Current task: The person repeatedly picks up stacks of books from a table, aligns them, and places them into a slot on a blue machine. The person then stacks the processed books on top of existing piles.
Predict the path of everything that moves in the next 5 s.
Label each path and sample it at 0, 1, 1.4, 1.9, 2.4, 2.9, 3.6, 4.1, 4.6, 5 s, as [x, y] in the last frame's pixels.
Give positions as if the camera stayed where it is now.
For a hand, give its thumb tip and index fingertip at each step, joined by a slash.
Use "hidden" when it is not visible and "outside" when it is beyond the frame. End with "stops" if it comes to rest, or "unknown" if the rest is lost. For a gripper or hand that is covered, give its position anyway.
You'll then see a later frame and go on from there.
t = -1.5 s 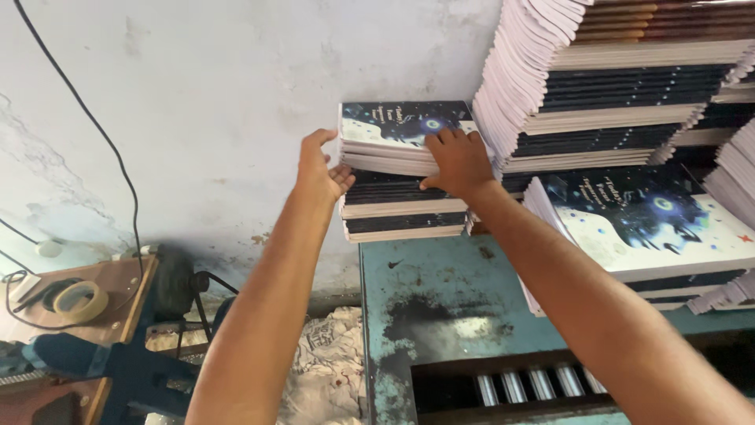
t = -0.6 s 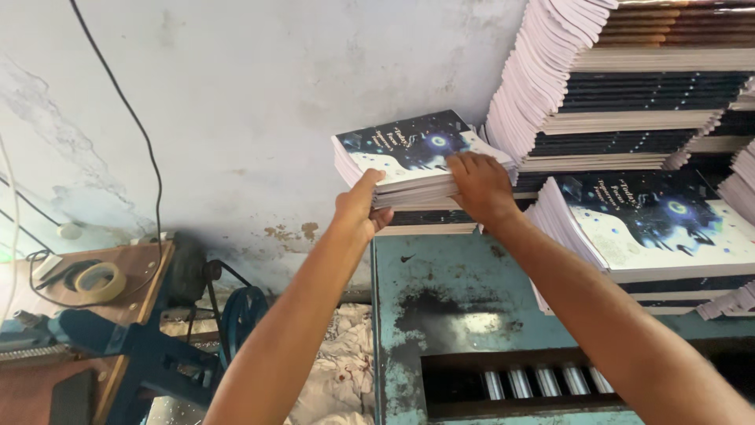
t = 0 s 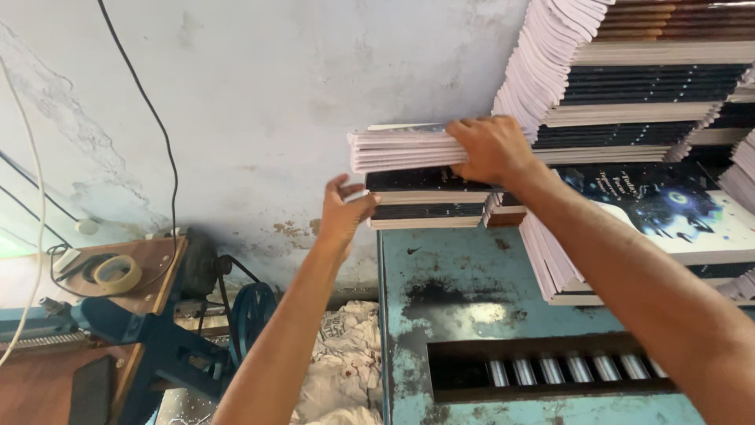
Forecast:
bundle of notebooks with blue-white and brown covers: [434, 146] [458, 283] [460, 279] [465, 281] [463, 279] [463, 282] [461, 283] [497, 289] [570, 346] [578, 347]
left hand: [375, 200]/[343, 176] [413, 302]/[395, 267] [415, 313]/[391, 264] [416, 312]/[405, 275] [416, 305]/[403, 273] [414, 313]/[406, 275] [411, 315]/[401, 280] [377, 287]/[413, 273] [529, 349]/[529, 333] [553, 361]/[569, 316]
right hand: [454, 167]/[453, 134] [484, 291]/[472, 242] [473, 299]/[465, 235] [483, 301]/[461, 221] [511, 297]/[490, 232] [512, 302]/[498, 254] [480, 306]/[478, 253] [535, 325]/[542, 275] [620, 362]/[605, 356] [622, 366]/[609, 362]

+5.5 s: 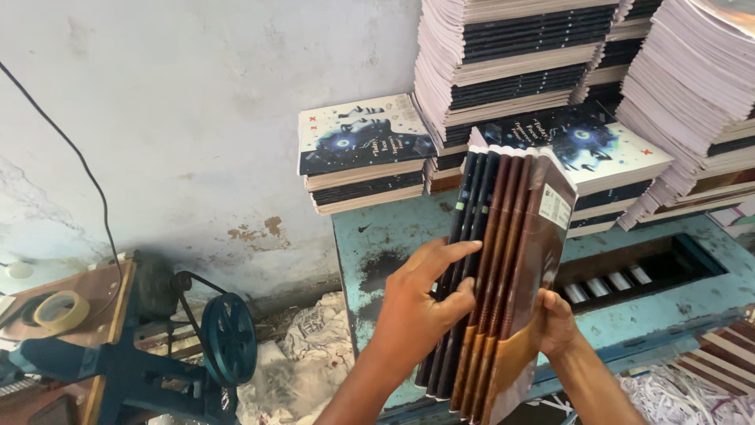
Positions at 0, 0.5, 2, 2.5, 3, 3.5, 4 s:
bundle of notebooks with blue-white and brown covers: [500, 281] [506, 271] [513, 268] [492, 285] [495, 287] [515, 278] [512, 285]
left hand: [468, 284]/[471, 243] [487, 291]/[435, 233] [505, 301]/[469, 239] [463, 304]/[444, 278] [466, 319]/[444, 286] [515, 307]/[493, 247] [503, 307]/[484, 270]
right hand: [549, 295]/[535, 292] [545, 285]/[521, 259] [553, 292]/[534, 253] [543, 301]/[514, 259] [539, 298]/[504, 264] [540, 299]/[509, 258] [553, 294]/[526, 268]

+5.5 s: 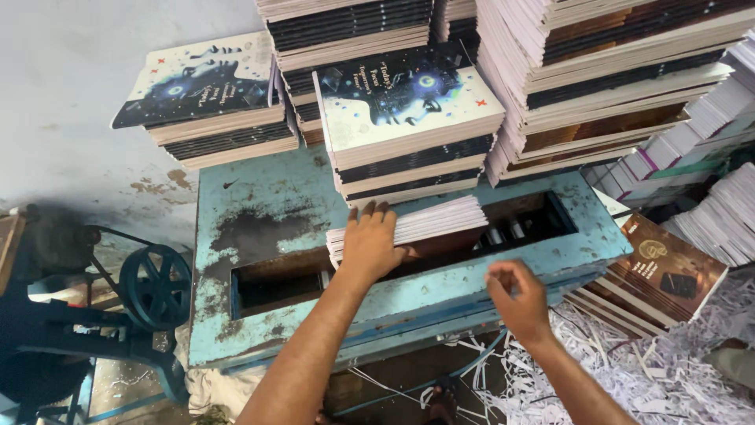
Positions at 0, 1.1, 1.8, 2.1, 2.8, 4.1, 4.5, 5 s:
left hand: [412, 249]/[392, 212] [412, 252]/[385, 220] [413, 253]/[386, 224] stops
right hand: [486, 279]/[491, 270] [447, 342]/[446, 331] [451, 363]/[446, 367] [448, 330]/[443, 328] [416, 255]/[415, 223] [419, 257]/[416, 223] [416, 257]/[416, 222] [412, 256]/[416, 222]

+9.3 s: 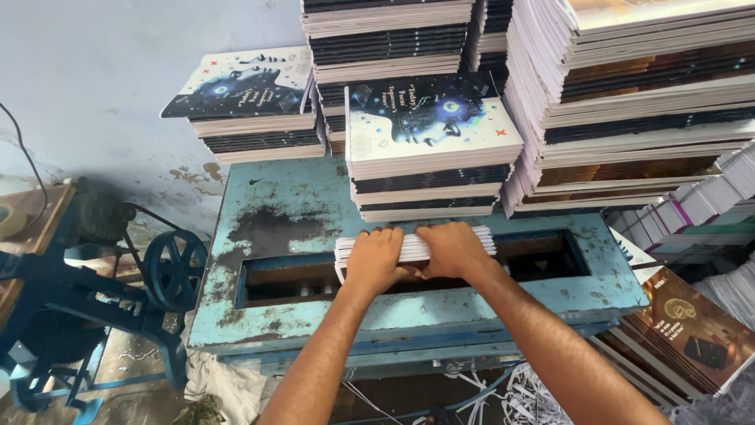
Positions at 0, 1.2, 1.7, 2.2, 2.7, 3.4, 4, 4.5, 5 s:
bundle of notebooks with blue-white and brown covers: [414, 249] [415, 250] [415, 249] [414, 249] [414, 249] [414, 249] [415, 254] [395, 289] [386, 320]
left hand: [419, 277]/[399, 242] [419, 275]/[399, 242] [420, 277]/[399, 241] [419, 277]/[399, 241] [416, 278]/[399, 237] [419, 274]/[400, 245] [420, 277]/[398, 249] [378, 298]/[372, 274] [349, 320]/[357, 315]
right hand: [419, 275]/[426, 242] [419, 276]/[427, 242] [419, 275]/[426, 241] [420, 274]/[426, 241] [421, 276]/[424, 241] [420, 276]/[426, 243] [426, 277]/[425, 243] [421, 262]/[428, 248] [406, 261]/[384, 272]

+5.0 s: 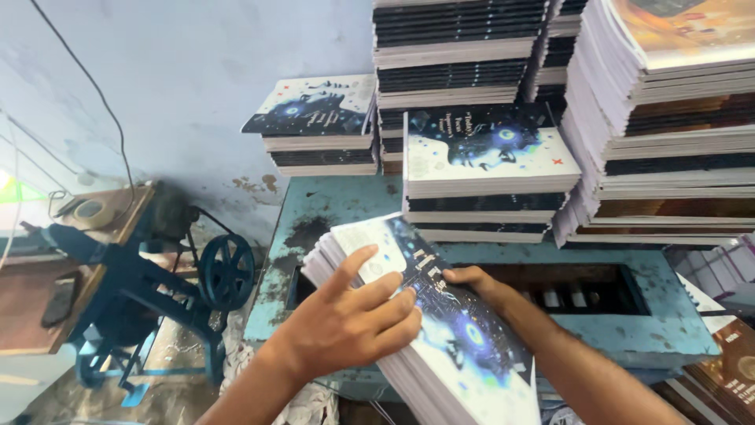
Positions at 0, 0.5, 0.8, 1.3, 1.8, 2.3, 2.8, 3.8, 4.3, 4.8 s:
bundle of notebooks with blue-white and brown covers: [431, 325] [389, 317] [383, 321] [353, 322] [342, 178] [457, 90] [479, 117] [475, 124] stops
left hand: [399, 318]/[408, 313] [326, 305]/[336, 295] [341, 322]/[354, 315] [320, 324]/[332, 305] [267, 155]/[305, 174] [360, 112]/[387, 125] [415, 132]/[417, 132] [382, 129]/[388, 136] [253, 137]/[266, 147] [270, 122]/[265, 138]
right hand: [447, 273]/[424, 283] [419, 278]/[409, 274] [396, 290]/[397, 280] [383, 329]/[387, 277] [388, 189]/[394, 171] [471, 116]/[478, 112] [490, 133]/[498, 134] [455, 182]/[463, 208] [347, 146]/[343, 162] [339, 124]/[355, 119]

